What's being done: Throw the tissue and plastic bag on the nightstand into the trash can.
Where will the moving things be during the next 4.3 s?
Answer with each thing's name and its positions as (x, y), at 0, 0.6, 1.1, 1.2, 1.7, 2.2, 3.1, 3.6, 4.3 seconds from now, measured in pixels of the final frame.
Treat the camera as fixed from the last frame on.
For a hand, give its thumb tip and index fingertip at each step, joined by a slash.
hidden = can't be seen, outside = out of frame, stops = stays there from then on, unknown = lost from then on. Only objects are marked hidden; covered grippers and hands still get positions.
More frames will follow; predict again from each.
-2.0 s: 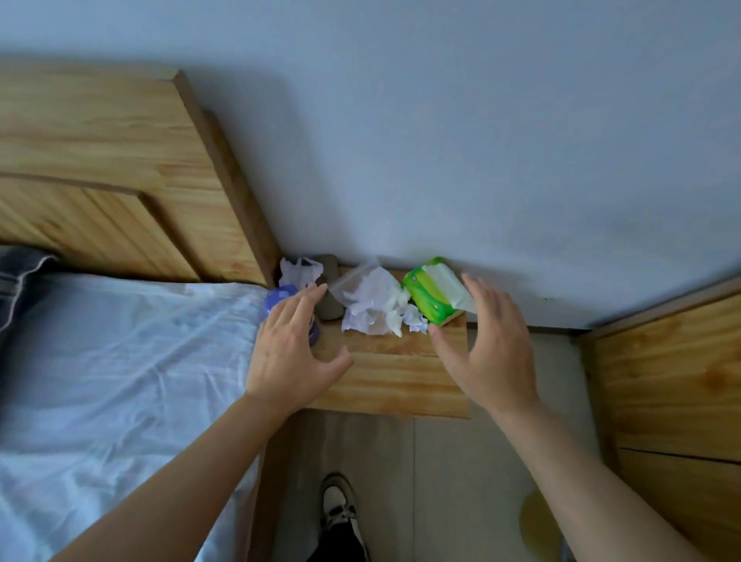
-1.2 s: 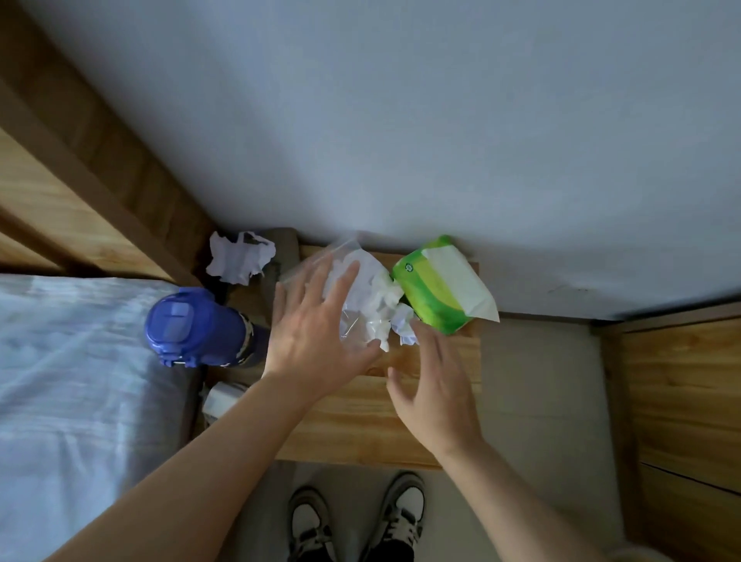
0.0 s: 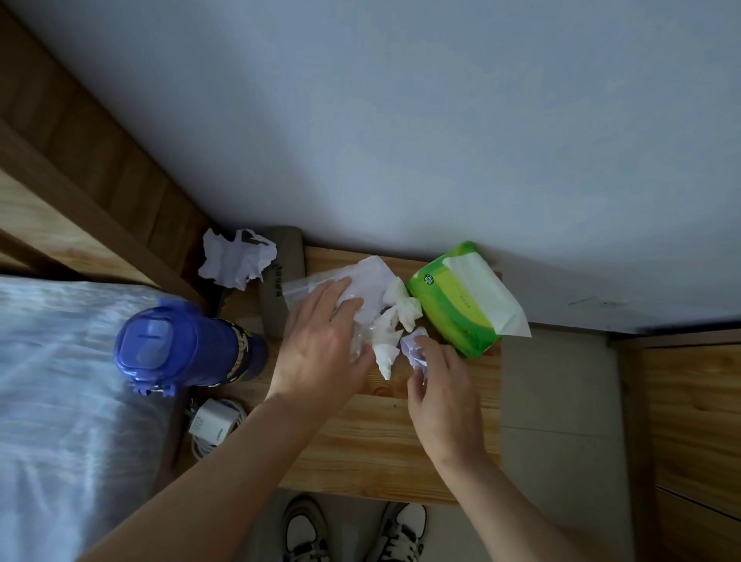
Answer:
clear plastic zip bag: (342, 295) (338, 301) (380, 307) (408, 314) outside outside outside outside outside
crumpled paper ball: (415, 349) (430, 354) (500, 384) (535, 394) outside outside outside outside hidden
left hand: (363, 347)/(354, 307) (360, 362)/(348, 308) (396, 388)/(391, 313) (423, 393)/(423, 315) outside outside outside outside outside
right hand: (419, 371)/(415, 345) (430, 378)/(430, 354) (485, 405)/(498, 383) (517, 417)/(536, 398) outside outside outside outside outside

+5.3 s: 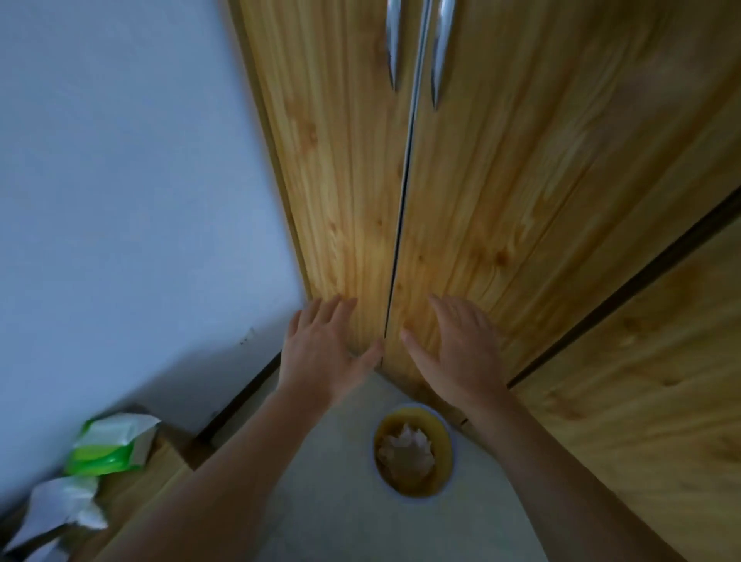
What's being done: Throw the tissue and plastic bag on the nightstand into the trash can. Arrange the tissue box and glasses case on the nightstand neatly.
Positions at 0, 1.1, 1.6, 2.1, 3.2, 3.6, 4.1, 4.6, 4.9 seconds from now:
small crumpled paper scrap: (49, 553) (49, 553) (49, 553) (49, 553) (52, 551) (59, 550) (38, 550) (87, 473) (184, 422)
twisted white tissue: (91, 517) (91, 517) (91, 517) (91, 517) (88, 521) (93, 514) (76, 518) (132, 456) (237, 414)
left hand: (380, 339)/(353, 298) outside outside outside outside/(46, 543) outside/(54, 543) outside/(29, 550) (80, 505)/(81, 469) (175, 447)/(183, 416)
right hand: (405, 328)/(431, 292) outside outside outside (96, 535)/(79, 522) (107, 529)/(88, 528) (81, 524)/(65, 517) (129, 462)/(122, 449) (235, 417)/(230, 401)

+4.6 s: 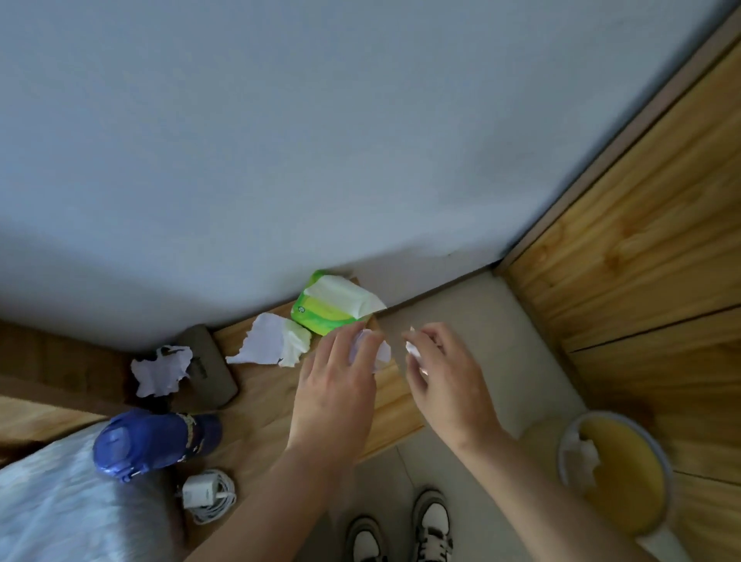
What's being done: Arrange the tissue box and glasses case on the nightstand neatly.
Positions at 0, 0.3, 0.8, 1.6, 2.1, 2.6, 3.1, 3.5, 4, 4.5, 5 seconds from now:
small crumpled paper scrap: (373, 349) (516, 349) outside (727, 499) hidden hidden hidden hidden hidden hidden hidden
twisted white tissue: (413, 351) (577, 372) outside outside hidden hidden hidden hidden hidden hidden hidden
left hand: (364, 384)/(376, 344) (496, 378)/(519, 343) outside (700, 503)/(729, 495) (652, 514)/(677, 475) (737, 522)/(723, 466) outside (703, 409)/(606, 282) (255, 426)/(205, 354) (237, 401)/(191, 349) (249, 384)/(205, 350)
right hand: (412, 358)/(407, 338) (572, 376)/(575, 352) outside (739, 543)/outside (665, 518)/(675, 509) outside outside (716, 372)/(721, 323) (326, 358)/(344, 311) (281, 352)/(291, 312) (276, 366)/(272, 327)

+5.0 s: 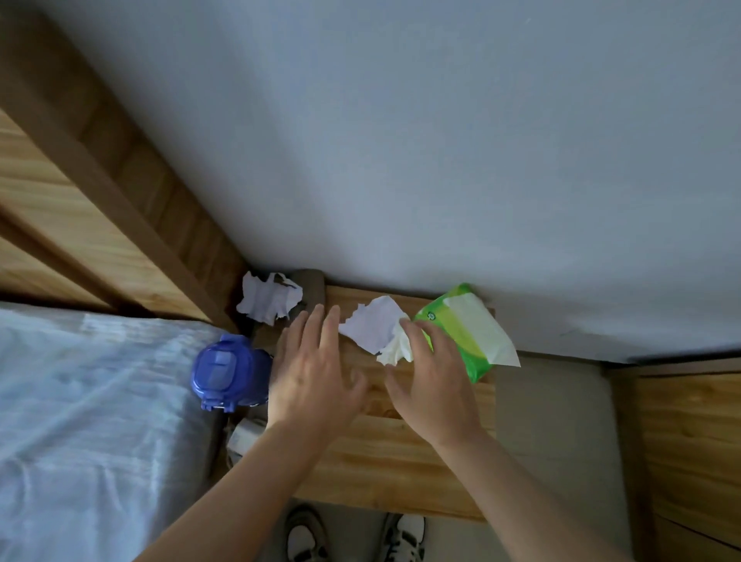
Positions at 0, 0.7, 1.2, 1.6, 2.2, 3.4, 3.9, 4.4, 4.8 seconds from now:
white paper piece with tissue wad: (379, 328) (379, 328) (366, 317) (367, 318) (368, 335) (389, 321) (447, 337) (718, 455) outside
torn white paper with holes: (269, 297) (269, 297) (266, 290) (272, 283) (300, 282) (320, 304) (378, 319) (626, 412) outside
left hand: (357, 372)/(331, 310) (348, 330)/(322, 284) (328, 316)/(300, 285) (323, 320)/(302, 282) (319, 321)/(322, 285) (328, 341)/(342, 297) (366, 361)/(397, 315) (586, 451)/(651, 444) outside
right hand: (388, 367)/(404, 323) (368, 356)/(374, 309) (374, 343)/(367, 321) (382, 350)/(375, 330) (377, 357)/(379, 340) (405, 343)/(402, 341) (463, 369)/(465, 368) outside outside

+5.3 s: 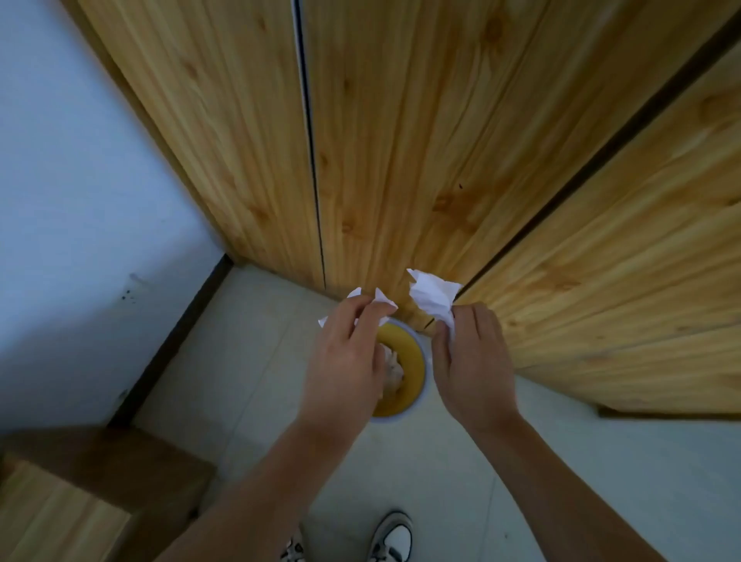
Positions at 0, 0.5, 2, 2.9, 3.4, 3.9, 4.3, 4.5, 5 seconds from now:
white paper piece with tissue wad: (433, 294) (417, 316) hidden hidden hidden hidden hidden hidden hidden
torn white paper with holes: (359, 305) (388, 328) hidden hidden hidden hidden hidden hidden hidden
left hand: (365, 346)/(389, 311) (385, 356)/(396, 334) (322, 350)/(301, 295) unknown
right hand: (446, 325)/(448, 327) (422, 338)/(424, 340) (377, 331)/(397, 305) outside unknown

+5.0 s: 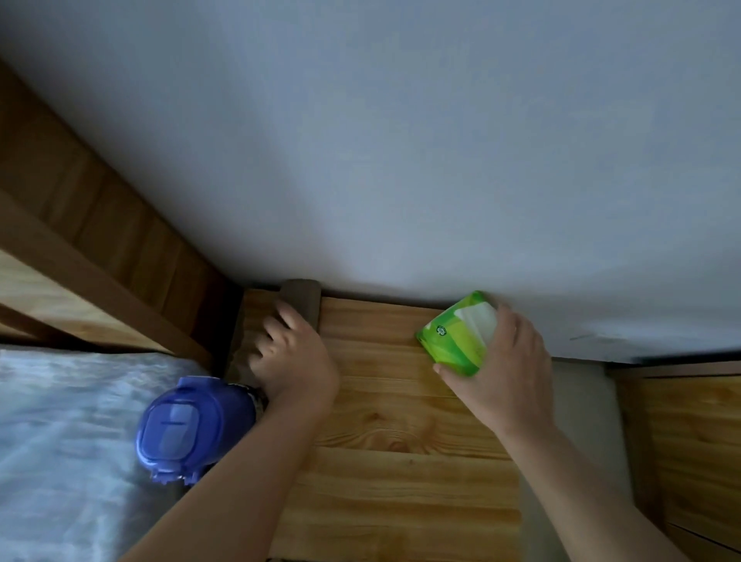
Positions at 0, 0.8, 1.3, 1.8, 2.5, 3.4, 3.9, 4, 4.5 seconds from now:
gray-brown glasses case: (300, 311) (315, 313) (381, 322) (386, 320) (388, 320) (375, 321) stops
green tissue pack: (465, 336) (460, 341) (462, 333) (462, 332) (463, 331) (497, 324) stops
left hand: (320, 350)/(278, 307) (332, 343)/(292, 313) (350, 335)/(384, 288) (370, 335)/(398, 288) (375, 334)/(406, 283) (283, 366)/(283, 201) outside outside (251, 559)/(207, 488)
right hand: (436, 368)/(501, 308) (443, 377)/(484, 328) (467, 373)/(473, 307) (465, 368)/(461, 303) (463, 371)/(468, 292) (359, 346)/(386, 263) (157, 453)/(214, 323) (130, 486)/(197, 340) (162, 482)/(210, 362)

